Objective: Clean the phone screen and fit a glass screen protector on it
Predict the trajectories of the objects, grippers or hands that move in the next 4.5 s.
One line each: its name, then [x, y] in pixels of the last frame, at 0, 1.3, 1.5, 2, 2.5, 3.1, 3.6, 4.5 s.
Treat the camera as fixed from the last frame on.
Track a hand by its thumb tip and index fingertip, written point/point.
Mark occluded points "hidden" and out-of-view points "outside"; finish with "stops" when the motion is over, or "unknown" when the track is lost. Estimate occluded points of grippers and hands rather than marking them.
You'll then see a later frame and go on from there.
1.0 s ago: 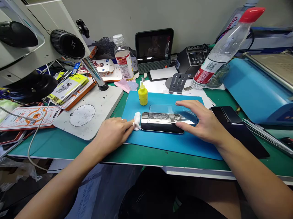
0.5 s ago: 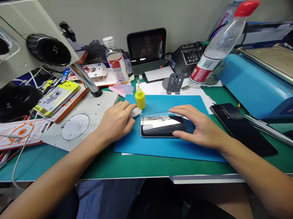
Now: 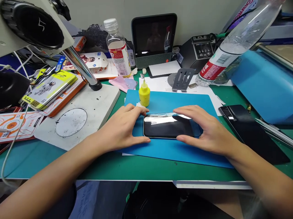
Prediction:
right hand: [176, 136]/[172, 112] [182, 139]/[174, 113] [184, 139]/[175, 112] [184, 140]/[176, 112] [186, 142]/[177, 112] [186, 144]/[176, 114] [185, 142]/[176, 115] [184, 141]/[176, 117]

